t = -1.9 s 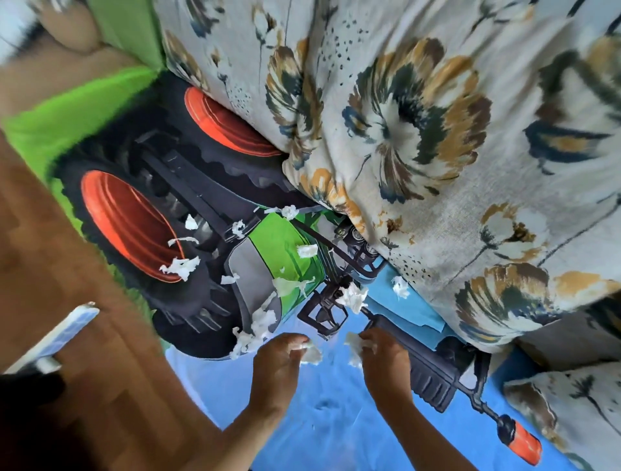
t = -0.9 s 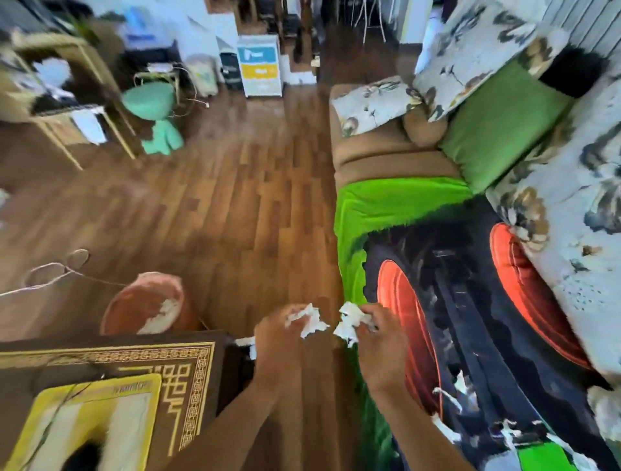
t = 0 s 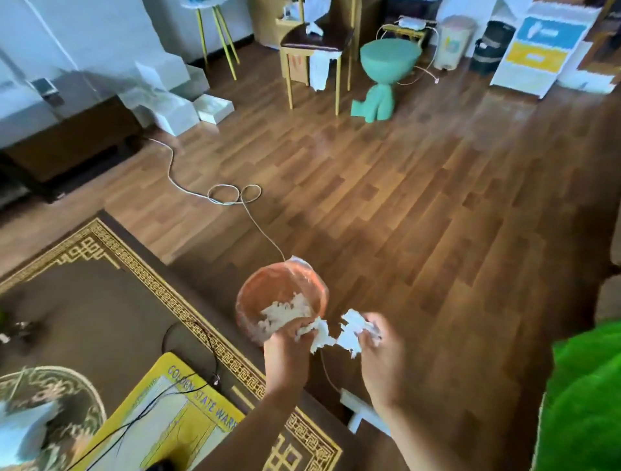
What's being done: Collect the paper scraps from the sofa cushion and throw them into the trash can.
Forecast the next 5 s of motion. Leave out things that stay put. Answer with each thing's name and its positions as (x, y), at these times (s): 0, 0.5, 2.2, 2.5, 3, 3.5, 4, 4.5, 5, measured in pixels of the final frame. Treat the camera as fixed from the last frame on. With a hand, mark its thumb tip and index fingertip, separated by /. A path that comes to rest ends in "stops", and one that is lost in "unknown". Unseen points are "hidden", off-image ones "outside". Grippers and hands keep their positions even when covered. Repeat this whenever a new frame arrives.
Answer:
crumpled white paper wad: (318, 334) (267, 295) hidden hidden hidden hidden hidden hidden hidden
crumpled white paper wad: (355, 331) (289, 295) hidden hidden hidden hidden hidden hidden hidden
left hand: (313, 328)/(313, 321) (260, 294)/(263, 286) outside unknown
right hand: (359, 328)/(355, 318) (295, 292)/(293, 286) outside unknown

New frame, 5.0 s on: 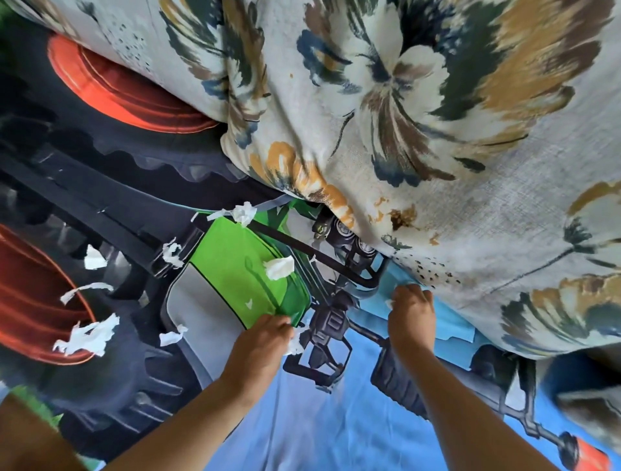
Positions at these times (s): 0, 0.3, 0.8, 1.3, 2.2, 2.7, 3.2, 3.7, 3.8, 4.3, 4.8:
bunch of white paper scraps: (294, 341) (278, 330) (209, 344) (207, 336) (186, 366) (120, 372) (109, 345) (113, 341) (114, 339) (114, 342) (106, 338)
bunch of white paper scraps: (391, 304) (327, 294) (268, 280) (310, 268) (243, 320) (251, 313) (200, 287) (159, 268) (163, 266) (174, 251) (185, 236)
large ragged paper scrap: (89, 337) (89, 337) (89, 337) (89, 337) (89, 337) (89, 337) (101, 325) hidden hidden hidden hidden
left hand: (264, 378)/(284, 361) (261, 338)/(274, 317) (186, 367)/(196, 351) (191, 344)/(204, 329) (165, 379)/(177, 364) (98, 382)/(108, 363) (90, 358)/(98, 347) (104, 366)/(110, 345) (103, 365)/(112, 337) (103, 367)/(111, 347) (90, 346)/(104, 333)
right hand: (408, 313)/(394, 303) (335, 295)/(327, 282) (286, 278)/(272, 270) (327, 272)/(316, 266) (260, 312)/(244, 296) (254, 308)/(257, 308) (202, 280)/(202, 280) (178, 263)/(166, 263) (180, 262)/(168, 263) (228, 218)/(236, 198) (193, 241)/(181, 241)

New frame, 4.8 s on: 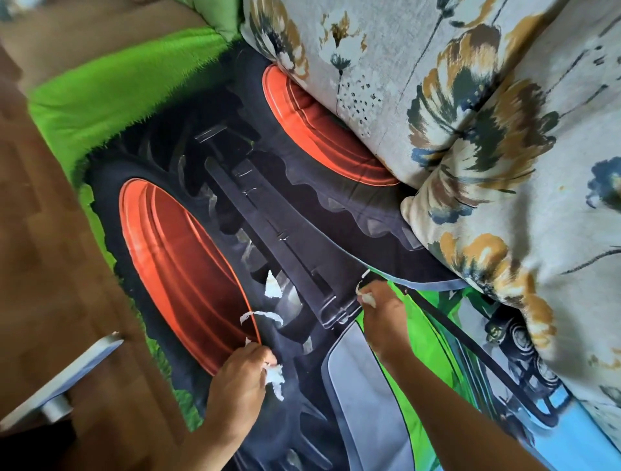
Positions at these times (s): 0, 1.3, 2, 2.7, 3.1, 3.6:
bunch of white paper scraps: (275, 377) (243, 337) (244, 355) outside outside outside
bunch of white paper scraps: (366, 296) (353, 301) (301, 364) (216, 216) outside outside
left hand: (258, 378)/(273, 370) (222, 344)/(241, 331) (226, 358)/(244, 347) outside outside outside
right hand: (370, 302)/(361, 299) (363, 311)/(353, 306) (313, 376)/(297, 366) (202, 213)/(196, 221) outside outside

